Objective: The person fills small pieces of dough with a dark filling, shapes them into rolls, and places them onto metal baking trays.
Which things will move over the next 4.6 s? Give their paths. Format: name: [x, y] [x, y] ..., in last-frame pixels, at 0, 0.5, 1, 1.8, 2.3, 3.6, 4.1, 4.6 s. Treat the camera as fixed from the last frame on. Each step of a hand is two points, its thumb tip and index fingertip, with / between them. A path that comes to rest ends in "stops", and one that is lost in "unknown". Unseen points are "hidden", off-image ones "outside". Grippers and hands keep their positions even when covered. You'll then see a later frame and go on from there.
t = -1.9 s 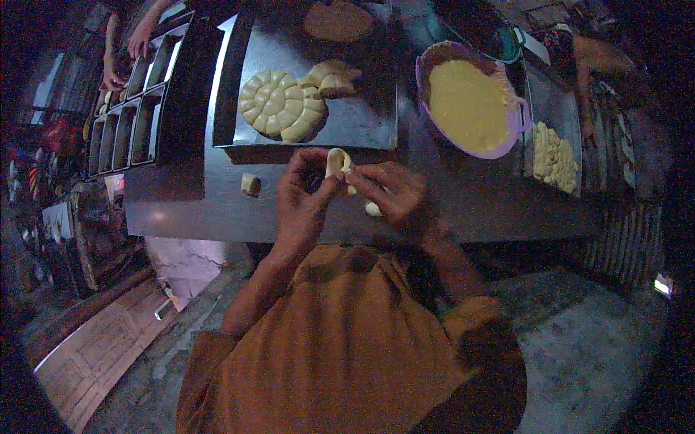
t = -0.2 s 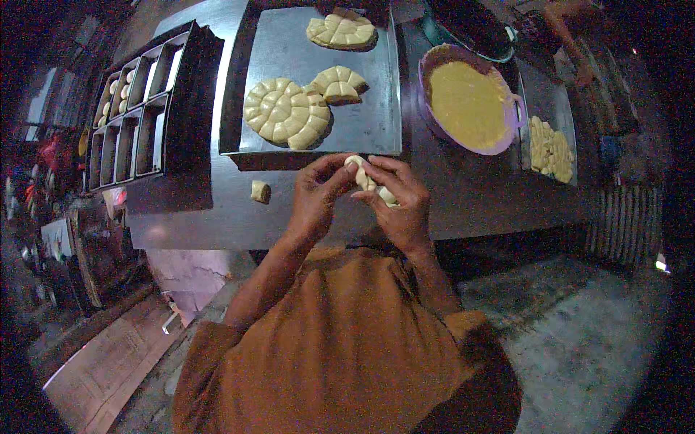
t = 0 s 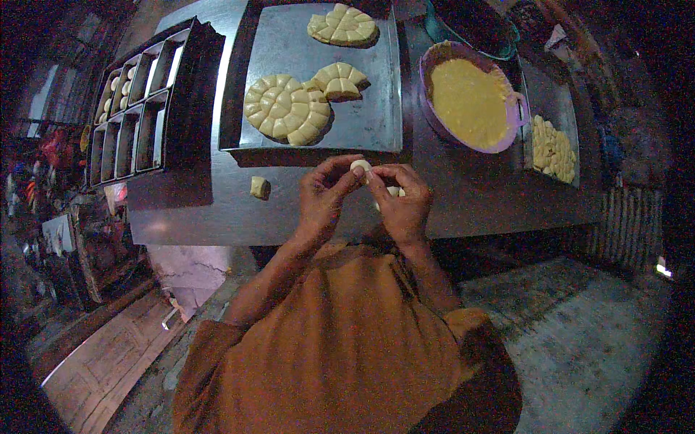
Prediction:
pale filled dough roll: [361, 169] [362, 172] [389, 184] [421, 185] [427, 190] [421, 198] stops
small pale dough piece: [260, 188] [260, 188] [260, 188] [260, 188] [260, 188] hidden [453, 140] [456, 49]
left hand: [360, 169]/[360, 161] [356, 165]/[360, 163] [382, 180]/[385, 177] [424, 184]/[419, 158] [360, 169]/[350, 150] [388, 196]/[385, 182] [435, 176]/[436, 160] [253, 216]/[243, 210]
right hand: [372, 175]/[377, 169] [373, 196]/[367, 177] [389, 185]/[393, 165] [427, 185]/[425, 172] [431, 198]/[429, 185] [357, 194]/[358, 179] [475, 152]/[464, 128] [458, 44]/[451, 42]

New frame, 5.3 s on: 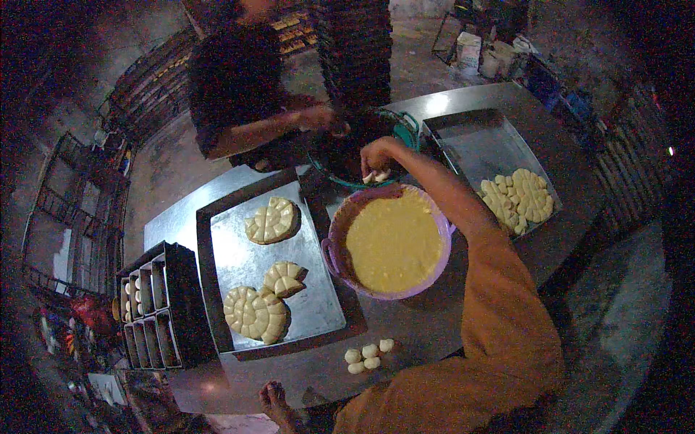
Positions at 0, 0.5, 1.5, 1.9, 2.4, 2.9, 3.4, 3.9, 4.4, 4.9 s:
small pale dough piece: [376, 175] [343, 223] [296, 368] [306, 388] [300, 373] [308, 368] [319, 369] [347, 376] [379, 384] [384, 353]
left hand: [271, 388]/[269, 384] [321, 353]/[315, 343] [305, 370]/[298, 360] [288, 368]/[302, 365] [298, 367]/[305, 358] [313, 366]/[317, 356] [320, 365]/[326, 358] [347, 376]/[351, 373] [384, 386]/[380, 364] [358, 363]/[347, 348]
right hand: [376, 174]/[367, 180] [354, 227]/[333, 208] [328, 380]/[313, 371] [330, 380]/[317, 374] [310, 376]/[305, 367] [324, 366]/[326, 359] [338, 371]/[323, 366] [359, 370]/[356, 366] [390, 381]/[393, 364] [392, 358]/[385, 351]

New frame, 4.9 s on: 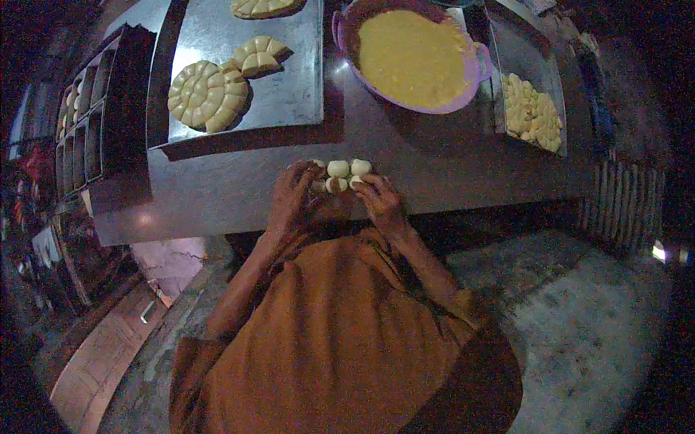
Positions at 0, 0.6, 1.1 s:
left hand: [321, 185]/[312, 163] [341, 190]/[331, 155] [341, 192]/[342, 156]
right hand: [361, 195]/[357, 181] [352, 189]/[354, 157] [355, 197]/[356, 153]

